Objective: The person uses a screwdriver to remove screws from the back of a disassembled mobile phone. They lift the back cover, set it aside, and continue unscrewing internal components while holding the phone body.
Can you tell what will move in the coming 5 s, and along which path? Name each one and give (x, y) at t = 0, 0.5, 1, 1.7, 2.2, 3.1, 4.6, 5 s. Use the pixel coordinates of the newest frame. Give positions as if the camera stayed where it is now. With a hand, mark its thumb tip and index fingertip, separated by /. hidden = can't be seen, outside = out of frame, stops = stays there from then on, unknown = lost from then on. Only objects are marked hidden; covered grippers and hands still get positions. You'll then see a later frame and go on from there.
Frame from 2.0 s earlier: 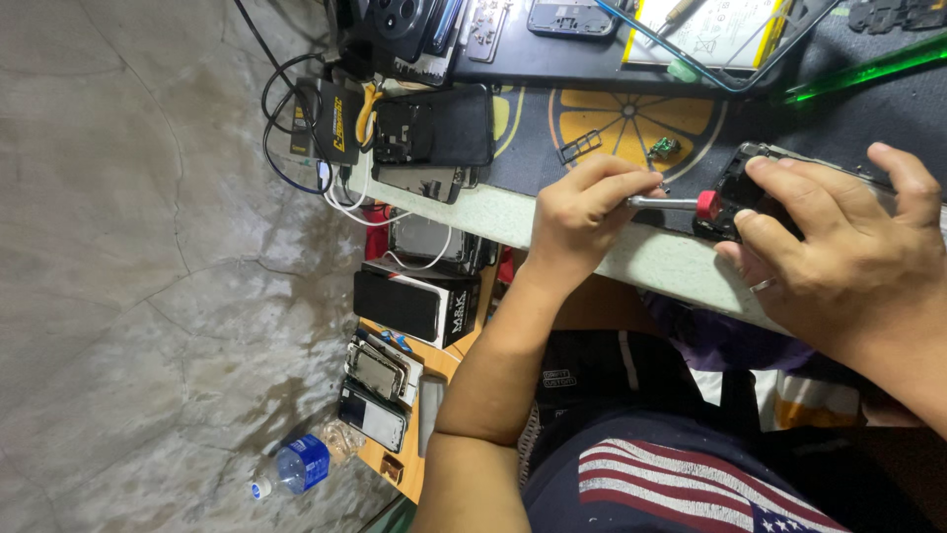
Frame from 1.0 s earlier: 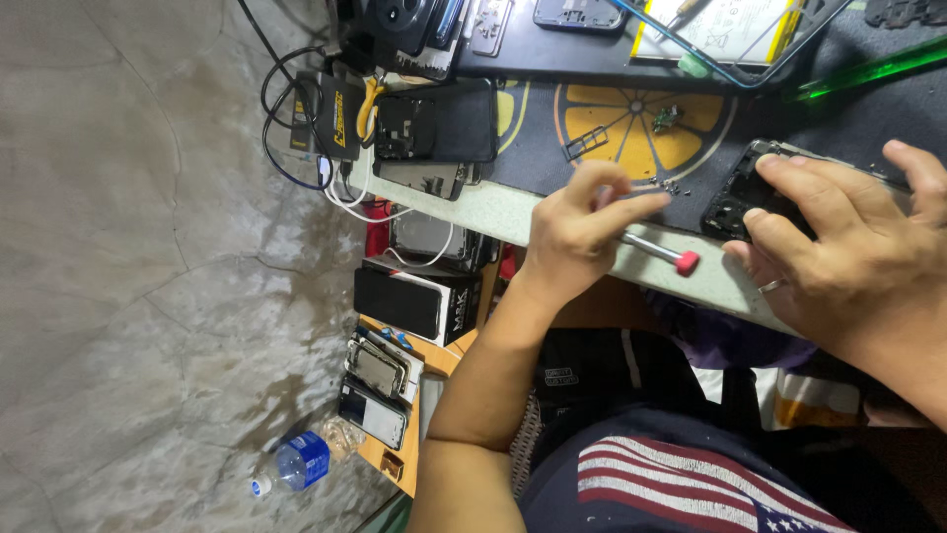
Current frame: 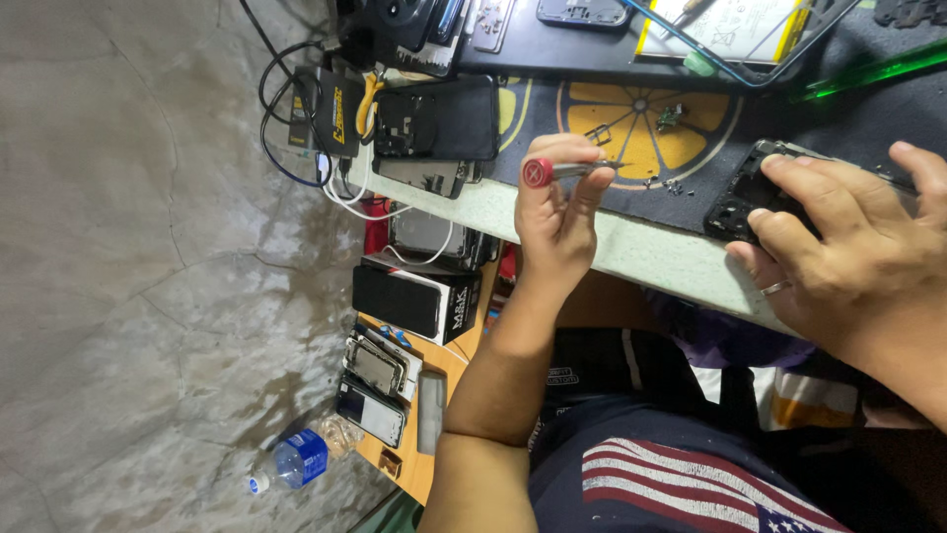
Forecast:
silver precision screwdriver with red cap: (574, 169) (584, 153) (615, 152) (642, 142) (658, 147) (657, 155) (663, 160) (670, 155)
opened smartphone with exposed battery: (855, 218) (856, 219) (856, 222) (860, 248) stops
left hand: (609, 171)/(586, 154) (609, 168)/(525, 130) (630, 164)/(577, 125) (662, 151)/(585, 113) (672, 158)/(600, 117) (672, 166)/(604, 126) (680, 174)/(613, 135) (689, 172)/(623, 127)
right hand: (745, 245)/(772, 227) (744, 245)/(775, 229) (744, 246)/(774, 230) (741, 273)/(759, 249) stops

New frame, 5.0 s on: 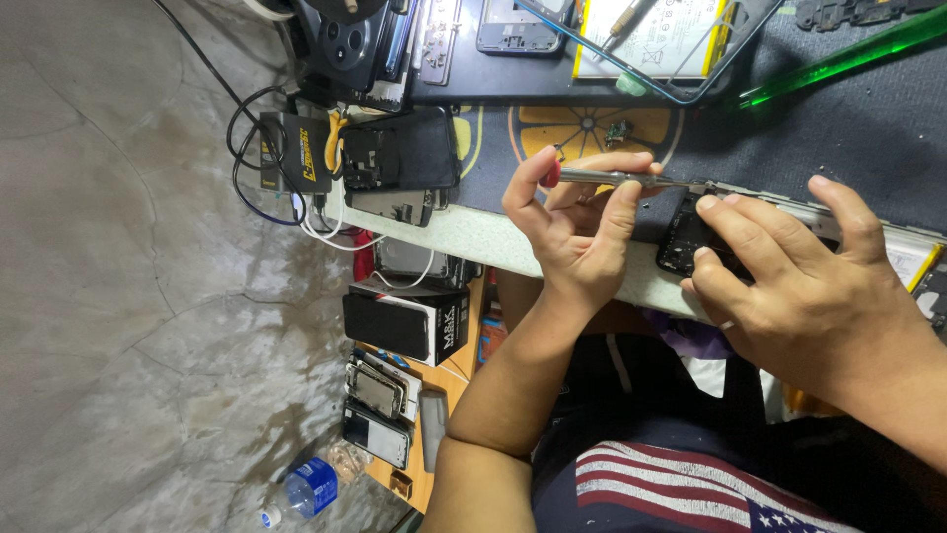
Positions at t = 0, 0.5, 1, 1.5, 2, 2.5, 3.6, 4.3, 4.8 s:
silver precision screwdriver with red cap: (610, 178) (611, 176) (613, 178) (617, 183) (663, 224) (663, 211) (658, 180) (694, 179) (713, 171)
opened smartphone with exposed battery: (814, 258) (814, 257) (814, 260) (813, 259) (830, 259) (842, 253) (838, 257) (838, 262) (835, 255)
left hand: (632, 191)/(558, 155) (634, 191)/(564, 153) (635, 192)/(565, 157) (641, 195)/(569, 164) (691, 209)/(659, 230) (687, 199)/(652, 207) (672, 190)/(619, 167) (703, 181)/(695, 147) (729, 175)/(712, 145)
right hand: (701, 286)/(715, 260) (698, 282)/(715, 258) (697, 281)/(718, 260) (703, 279)/(721, 259) (722, 276)/(721, 254) (730, 276)/(729, 254) (727, 278)/(726, 259) (724, 296)/(732, 274) (739, 295)/(729, 274)

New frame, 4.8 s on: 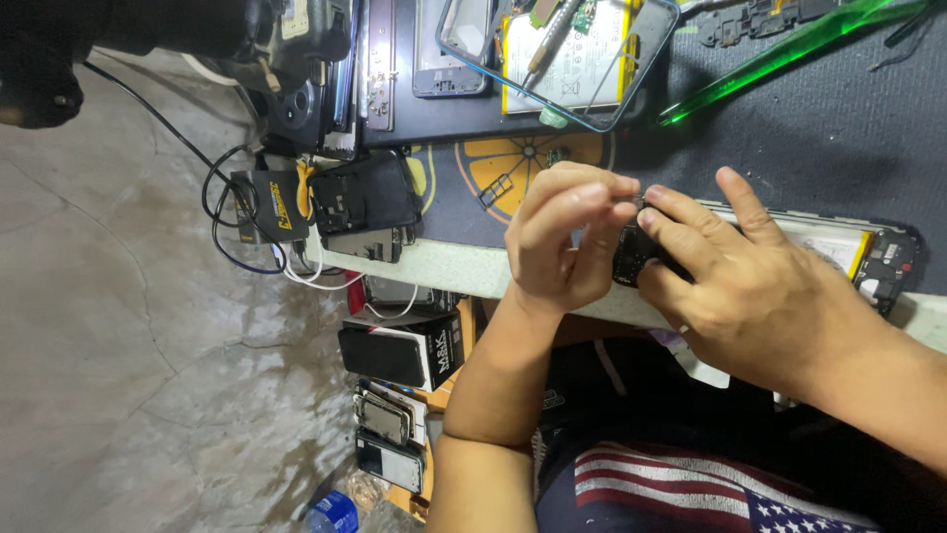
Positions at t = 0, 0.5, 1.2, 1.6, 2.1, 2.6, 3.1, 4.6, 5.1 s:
left hand: (632, 203)/(595, 186) (624, 206)/(598, 191) (627, 202)/(590, 181) (605, 216)/(591, 186) (619, 187)/(592, 163) (623, 200)/(581, 169) (623, 207)/(595, 184) (629, 219)/(594, 202) (615, 209)/(571, 200)
right hand: (683, 303)/(670, 284) (675, 308)/(666, 282) (670, 303)/(667, 278) (679, 303)/(662, 279) (673, 293)/(676, 284) (658, 287)/(679, 283) (666, 293)/(663, 277) (663, 295)/(661, 269) (653, 291)/(652, 271)

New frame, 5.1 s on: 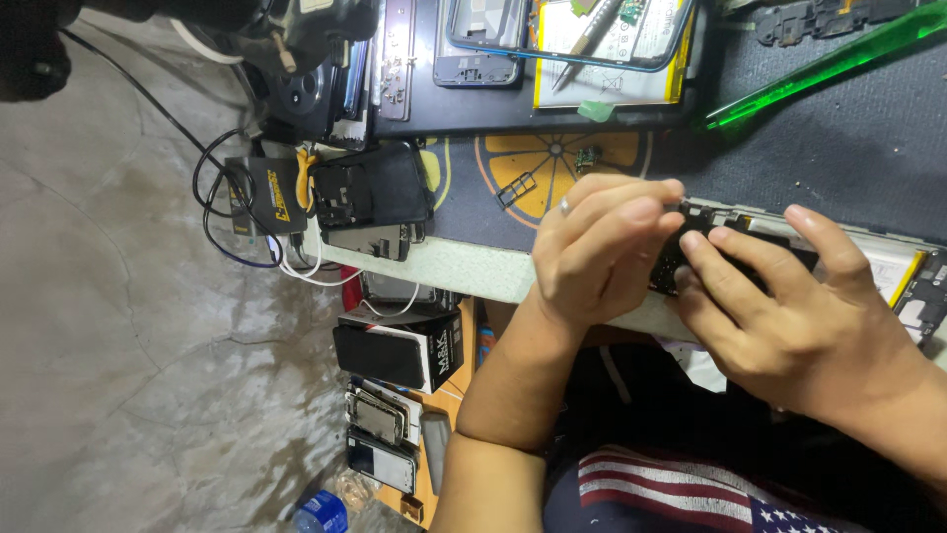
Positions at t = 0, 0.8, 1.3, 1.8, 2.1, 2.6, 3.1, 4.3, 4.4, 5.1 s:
silver precision screwdriver with red cap: (657, 212) (528, 250) (556, 254) (531, 223) (605, 180) (612, 177) (606, 174) (602, 173) (597, 175) (593, 184)
opened smartphone with exposed battery: (811, 271) (762, 255) (758, 257) (773, 263) (794, 266) (807, 260) (817, 246) (815, 242) (814, 242) (820, 235)
left hand: (676, 214)/(640, 203) (552, 252)/(477, 237) (588, 254)/(525, 242) (555, 225)/(474, 192) (601, 178)/(534, 136) (609, 174)/(540, 138) (604, 174)/(534, 142) (597, 170)/(532, 138) (591, 171)/(524, 142) (584, 183)/(509, 154)
right hand: (696, 300)/(694, 279) (679, 291)/(678, 263) (676, 292)/(675, 264) (681, 301)/(682, 261) (701, 291)/(686, 251) (712, 297)/(693, 255) (715, 292)/(699, 247) (711, 293)/(702, 242) (711, 290)/(702, 243) (722, 300)/(706, 230)

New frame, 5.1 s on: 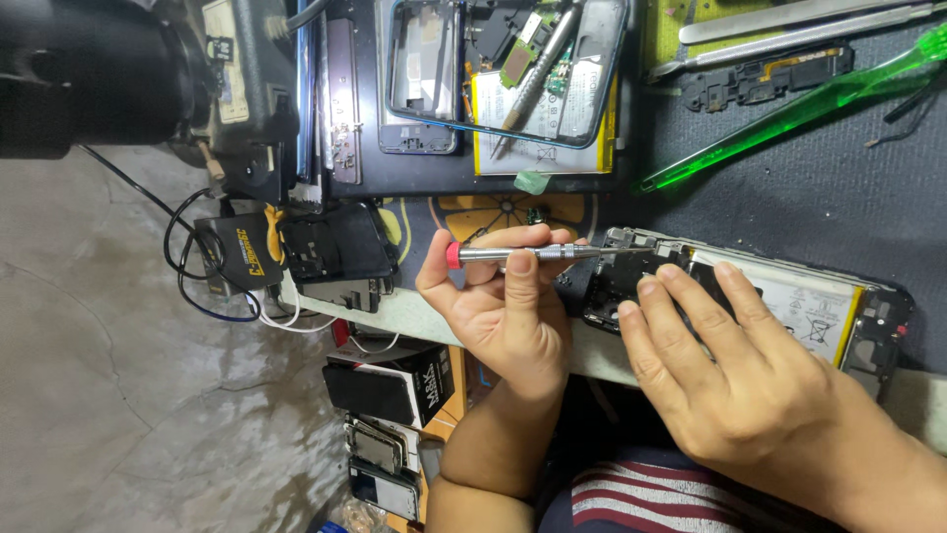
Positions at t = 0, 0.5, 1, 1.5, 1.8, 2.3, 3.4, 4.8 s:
silver precision screwdriver with red cap: (530, 255) (538, 255) (535, 255) (523, 264) (515, 275) (505, 279) (513, 270) (538, 269)
opened smartphone with exposed battery: (744, 306) (752, 315) (751, 317) (747, 316) (749, 319) (731, 321) (752, 328) (752, 324)
left hand: (519, 257)/(448, 228) (525, 256)/(455, 230) (524, 258)/(455, 231) (514, 270)/(441, 249) (505, 278)/(435, 252) (493, 282)/(429, 256) (504, 275)/(438, 252) (541, 275)/(474, 253)
right hand: (659, 368)/(638, 301) (661, 371)/(640, 307) (655, 367)/(638, 308) (654, 357)/(642, 302) (659, 350)/(642, 302) (670, 356)/(642, 318) (696, 348)/(666, 307) (704, 352)/(674, 311)

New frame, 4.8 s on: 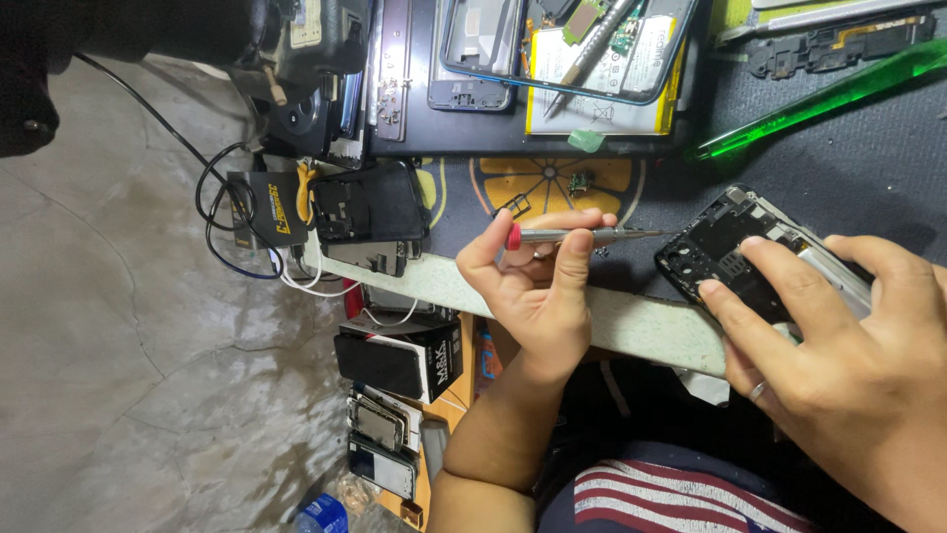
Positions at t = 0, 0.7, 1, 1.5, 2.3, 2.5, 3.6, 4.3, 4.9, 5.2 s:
silver precision screwdriver with red cap: (577, 235) (648, 255) (666, 254) (671, 254) (679, 254) (681, 254) hidden hidden (469, 269) (466, 275)
opened smartphone with exposed battery: (799, 301) (800, 300) (807, 296) (803, 297) (806, 297) (805, 294) (800, 298) (803, 302) (793, 294) (781, 280)
left hand: (579, 242)/(512, 215) (660, 243)/(640, 233) (665, 255)/(650, 238) (685, 254)/(673, 237) (683, 255)/(685, 243) (694, 247)/(687, 232) (672, 259)/(679, 249) (694, 253)/(691, 248) (473, 271)/(383, 260) (477, 279)/(400, 261)
right hand: (743, 329)/(716, 285) (744, 326)/(718, 278) (744, 319)/(724, 276) (744, 322)/(721, 278) (749, 332)/(721, 277) (752, 333)/(721, 278) (743, 329)/(723, 282) (748, 334)/(725, 282) (766, 334)/(721, 287) (767, 328)/(721, 280)

